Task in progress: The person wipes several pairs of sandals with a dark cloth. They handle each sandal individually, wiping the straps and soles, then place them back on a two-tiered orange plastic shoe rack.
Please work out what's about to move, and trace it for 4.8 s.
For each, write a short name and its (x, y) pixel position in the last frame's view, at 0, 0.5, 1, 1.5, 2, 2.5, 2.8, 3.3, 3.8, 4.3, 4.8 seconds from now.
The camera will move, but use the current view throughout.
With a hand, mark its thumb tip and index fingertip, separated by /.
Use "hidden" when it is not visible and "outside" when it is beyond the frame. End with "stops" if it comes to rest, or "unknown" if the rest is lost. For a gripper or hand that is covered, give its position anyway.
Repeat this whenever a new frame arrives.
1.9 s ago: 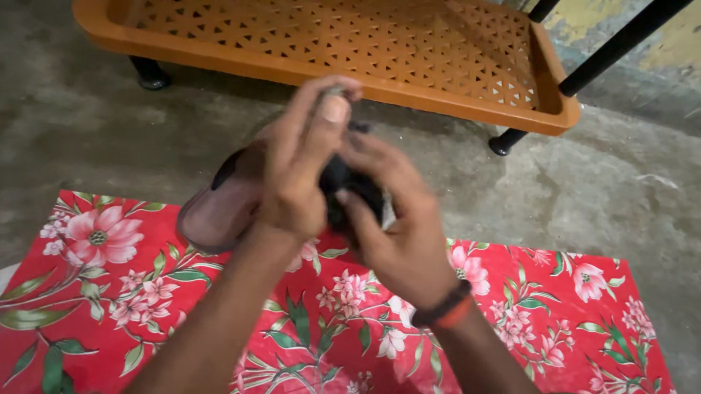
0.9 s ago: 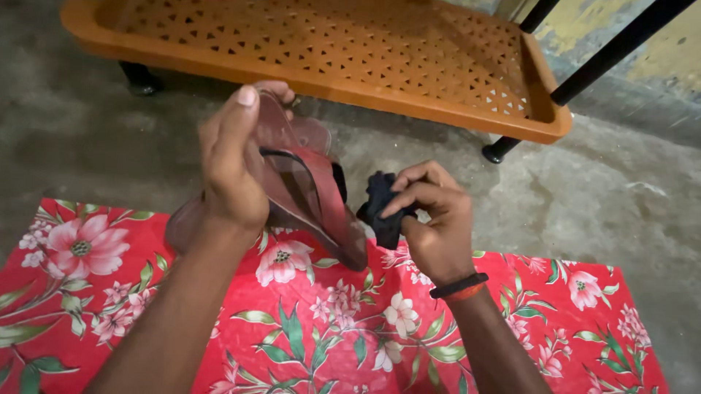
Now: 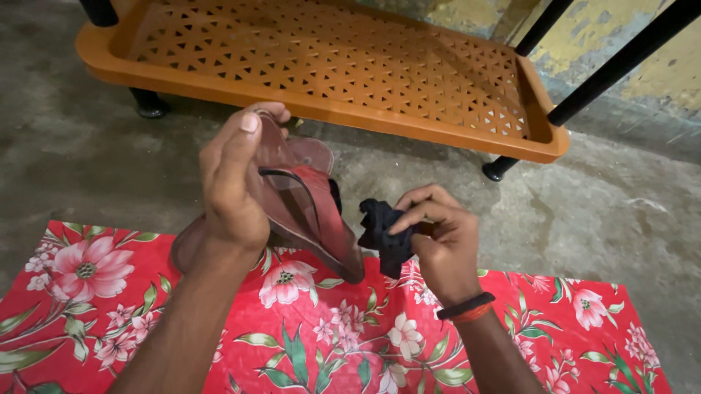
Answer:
dark cloth: (384, 233) (379, 206) (340, 236) (347, 208) (377, 159) (373, 218) (354, 226) (377, 217) outside outside outside
maroon sandal: (303, 202) (299, 205) (305, 193) (307, 198) (358, 205) (337, 210) (322, 204) (305, 172) outside outside outside
left hand: (244, 125)/(279, 112) (251, 129)/(291, 111) (245, 129)/(296, 112) (253, 143)/(293, 119) (360, 192)/(374, 124) (319, 192)/(342, 122) (292, 181)/(315, 122) (235, 98)/(309, 45) outside outside outside
right hand: (415, 243)/(394, 229) (405, 228)/(394, 201) (359, 238)/(338, 213) (359, 250)/(340, 227) (385, 221)/(386, 173) (381, 232)/(381, 216) (359, 256)/(354, 248) (358, 221)/(366, 187) outside outside outside

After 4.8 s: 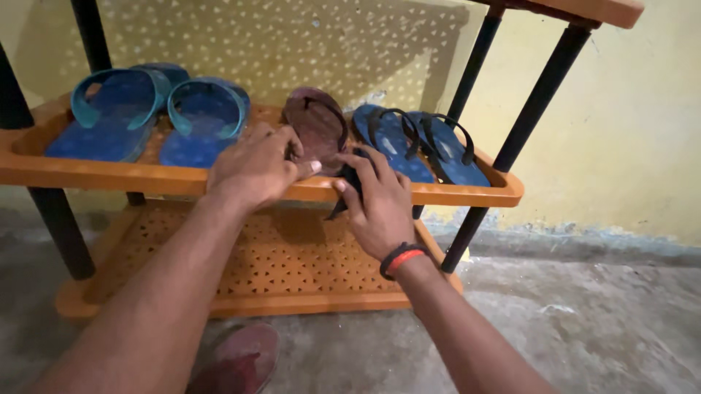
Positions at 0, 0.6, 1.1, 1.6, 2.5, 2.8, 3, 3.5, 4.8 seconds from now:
dark cloth: (347, 186) (370, 186) outside outside (328, 359) (304, 393) (268, 383) (323, 353) (333, 154)
maroon sandal: (239, 367) (239, 367) (218, 387) outside outside outside outside outside (267, 156)
left hand: (315, 167)/(292, 155) (294, 259)/(275, 195) (196, 391)/(168, 363) outside (264, 355)/(261, 311) (249, 349)/(247, 315) (252, 354)/(251, 313) (267, 354)/(259, 315) (213, 108)/(193, 89)
right hand: (340, 183)/(342, 154) (375, 214)/(357, 178) (325, 379)/(328, 362) outside/(314, 375) (313, 385)/(333, 350) outside/(292, 383) outside (328, 370)/(331, 344) (309, 152)/(325, 152)

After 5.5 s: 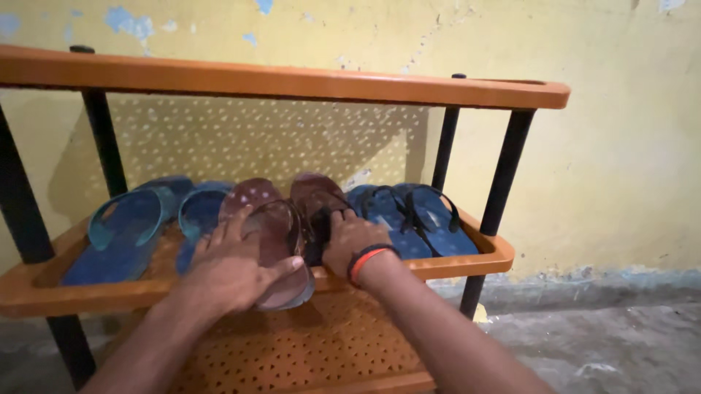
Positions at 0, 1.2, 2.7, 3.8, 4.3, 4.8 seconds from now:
dark cloth: (320, 232) (316, 224) (302, 236) (373, 211) (375, 254) (379, 265)
maroon sandal: (271, 241) (277, 209) (271, 216) stops
pair of blue flip-flops with teal straps: (159, 230) (160, 217) (158, 233) (156, 227) (161, 221) (174, 233)
left hand: (297, 259)/(260, 225) (248, 207)/(240, 197) (263, 234)/(255, 208) (229, 237)/(183, 219) (231, 235)/(193, 221) (208, 218)/(169, 214)
right hand: (330, 241)/(339, 220) (331, 250)/(299, 236) (288, 252)/(304, 227) (374, 228)/(370, 199) (380, 271)/(377, 242) (383, 282)/(378, 252)

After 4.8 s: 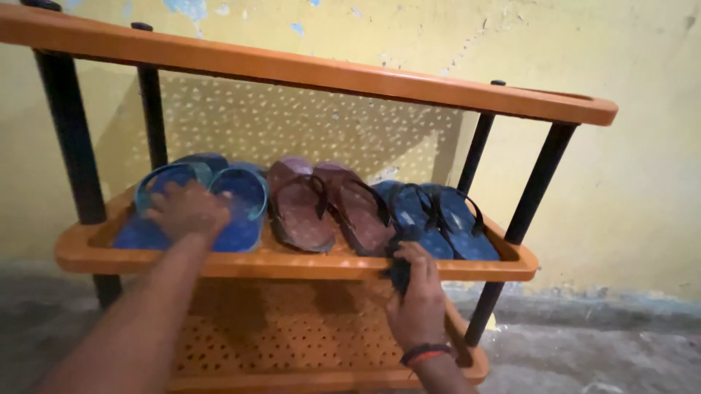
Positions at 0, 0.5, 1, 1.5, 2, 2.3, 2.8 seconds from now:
dark cloth: (401, 266) (404, 259) (407, 279) outside outside outside outside
pair of blue flip-flops with teal straps: (197, 206) (194, 144) (248, 391) outside outside outside outside
left hand: (231, 194)/(193, 186) (197, 125)/(179, 130) (214, 389)/(205, 384) outside outside outside outside
right hand: (403, 283)/(402, 253) (400, 289)/(401, 256) (413, 299)/(398, 271) outside outside outside outside

